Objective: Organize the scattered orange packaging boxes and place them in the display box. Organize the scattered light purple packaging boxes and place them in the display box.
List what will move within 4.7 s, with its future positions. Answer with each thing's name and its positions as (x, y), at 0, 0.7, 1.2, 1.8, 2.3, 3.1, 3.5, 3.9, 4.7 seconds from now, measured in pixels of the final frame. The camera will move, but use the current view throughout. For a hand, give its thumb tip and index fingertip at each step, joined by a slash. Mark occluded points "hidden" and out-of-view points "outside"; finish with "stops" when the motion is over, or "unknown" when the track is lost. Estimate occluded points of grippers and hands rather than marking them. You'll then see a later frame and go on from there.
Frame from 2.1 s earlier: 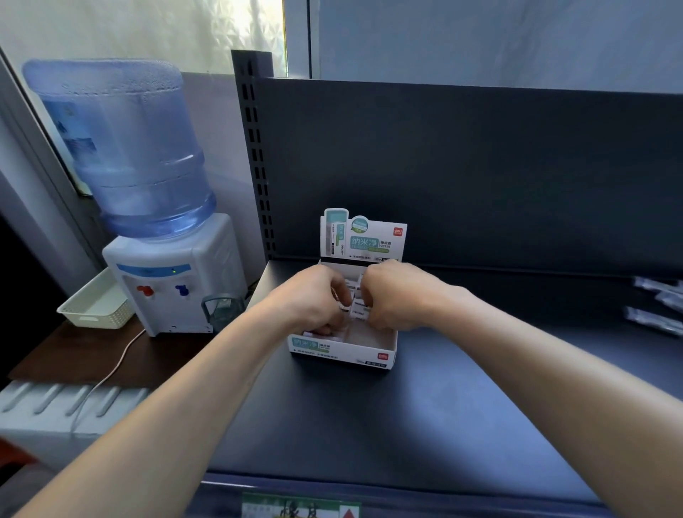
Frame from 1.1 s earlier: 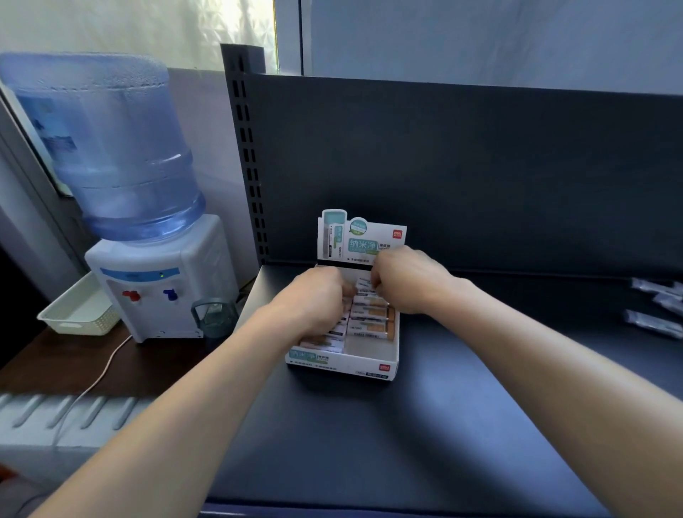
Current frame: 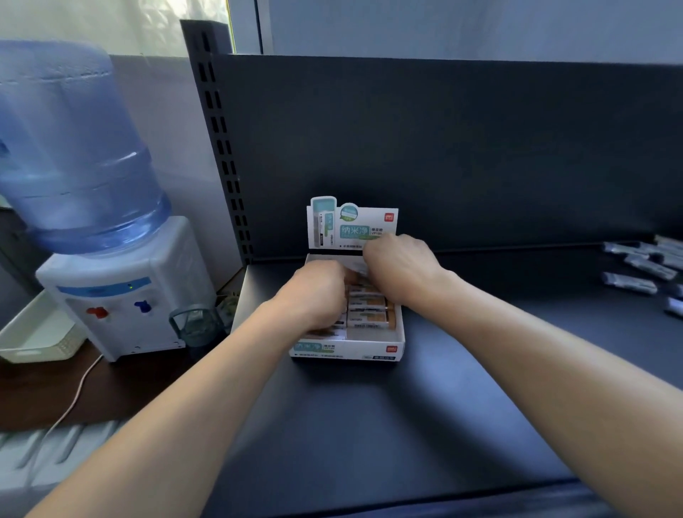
orange eraser box: (669, 241) (669, 241) (669, 241) (669, 241) (669, 241) (669, 241) (676, 249) outside outside
left hand: (337, 289)/(363, 280) (334, 276)/(350, 261) (341, 271)/(352, 259) (608, 262)/(602, 253) outside outside/(679, 247) outside outside outside
right hand: (379, 260)/(372, 256) (376, 261)/(366, 257) (378, 262)/(364, 258) outside outside outside outside/(674, 246) outside outside

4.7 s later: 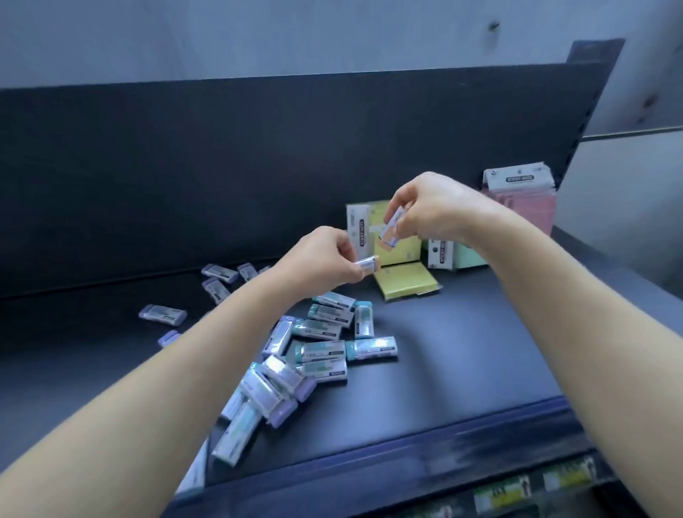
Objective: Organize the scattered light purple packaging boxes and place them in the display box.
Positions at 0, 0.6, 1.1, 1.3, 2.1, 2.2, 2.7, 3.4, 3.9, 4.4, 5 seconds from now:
orange eraser box: (393, 228) outside outside outside outside outside outside outside outside outside outside
orange eraser box: (366, 265) outside outside outside outside outside outside hidden hidden hidden hidden
left hand: (363, 272)/(354, 272) outside outside outside outside outside outside outside outside outside (43, 334)/(42, 332)
right hand: (393, 234)/(385, 229) outside outside outside outside outside outside outside outside outside (174, 315)/(188, 300)

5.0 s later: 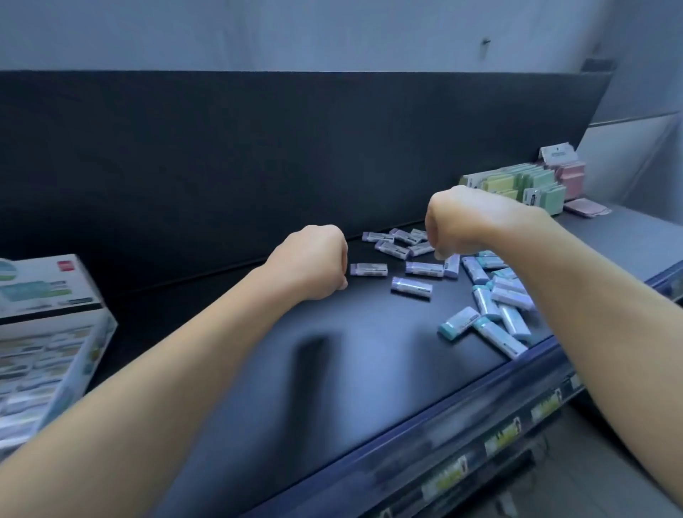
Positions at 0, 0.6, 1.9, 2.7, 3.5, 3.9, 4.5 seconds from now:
light purple eraser box: (368, 270) (376, 266) outside outside outside hidden hidden
light purple eraser box: (425, 269) (428, 266) outside outside outside hidden hidden
light purple eraser box: (412, 287) (412, 287) (412, 287) (412, 287) (412, 287) (412, 287) (428, 279)
left hand: (340, 280)/(342, 278) (366, 276)/(358, 269) outside outside (271, 261)/(274, 252) (404, 272)/(411, 264) (415, 290)/(414, 270)
right hand: (439, 252)/(435, 242) (425, 272)/(436, 258) (17, 297)/(15, 294) (10, 318)/outside (353, 240)/(343, 240) (483, 232)/(472, 236) (473, 232)/(462, 235)

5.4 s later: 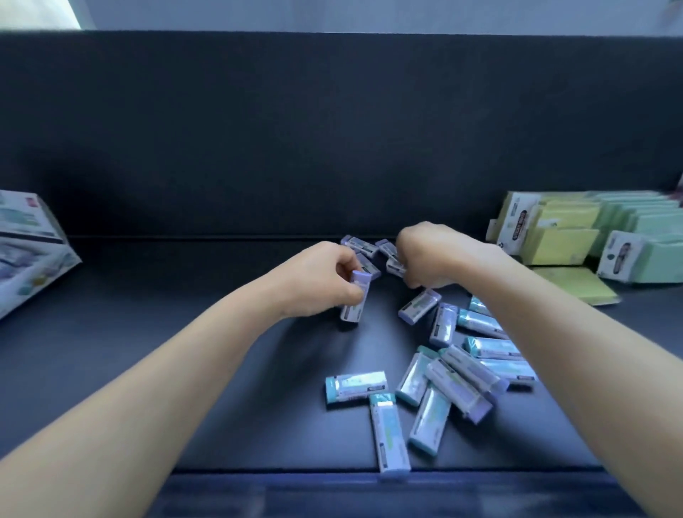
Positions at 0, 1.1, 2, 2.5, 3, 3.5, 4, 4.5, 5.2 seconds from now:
light purple eraser box: (355, 296) (14, 284) outside outside outside stops
light purple eraser box: (397, 267) (30, 240) outside outside outside outside stops
left hand: (358, 292)/(360, 289) (25, 275)/(23, 273) outside outside outside outside (97, 261)/(113, 245) (319, 289)/(328, 284) (364, 258)/(329, 256)
right hand: (419, 272)/(423, 266) (46, 234)/(26, 236) outside outside outside outside (192, 253)/(180, 246) (450, 290)/(443, 285) (401, 289)/(436, 295)

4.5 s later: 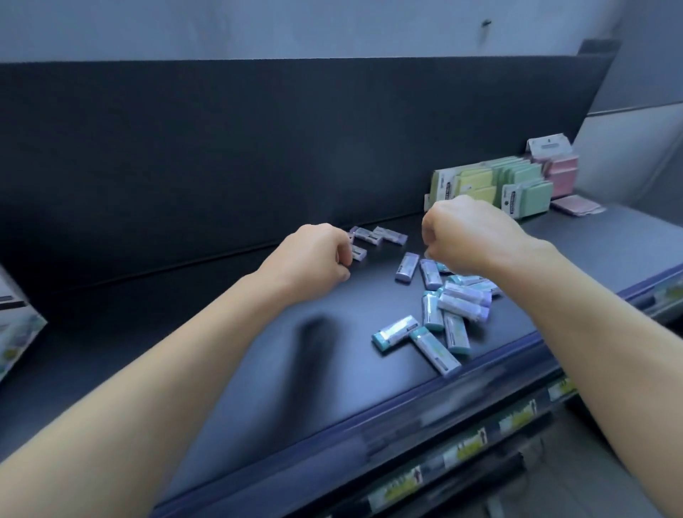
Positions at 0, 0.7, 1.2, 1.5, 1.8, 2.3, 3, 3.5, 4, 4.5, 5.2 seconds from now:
light purple eraser box: (357, 253) (352, 248) (354, 257) (335, 253) (243, 263) outside outside outside outside hidden hidden
light purple eraser box: (407, 267) (403, 264) (403, 258) (375, 230) (281, 234) outside outside outside outside outside outside
left hand: (343, 267)/(348, 263) (352, 242)/(325, 247) (366, 257)/(345, 242) (348, 260)/(332, 247) (258, 269)/(243, 271) outside outside outside outside outside outside
right hand: (441, 240)/(432, 239) (394, 256)/(425, 250) (393, 264)/(408, 251) (368, 242)/(385, 231) (271, 245)/(281, 232) outside outside outside outside outside outside

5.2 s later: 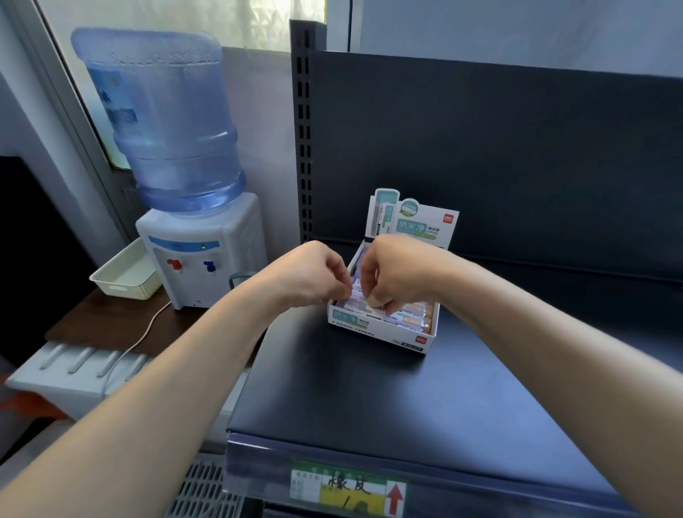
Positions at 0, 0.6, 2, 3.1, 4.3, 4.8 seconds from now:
light purple eraser box: (376, 309) (368, 295) hidden hidden hidden hidden
light purple eraser box: outside outside outside outside (464, 271) (424, 264)
light purple eraser box: outside outside outside outside (471, 249) (434, 235)
left hand: (346, 292)/(352, 293) (353, 270)/(366, 269) outside outside (463, 269)/(457, 257) (416, 259)/(407, 244)
right hand: (381, 298)/(372, 301) (416, 269)/(405, 270) outside outside (503, 251)/(481, 232) (453, 231)/(429, 220)

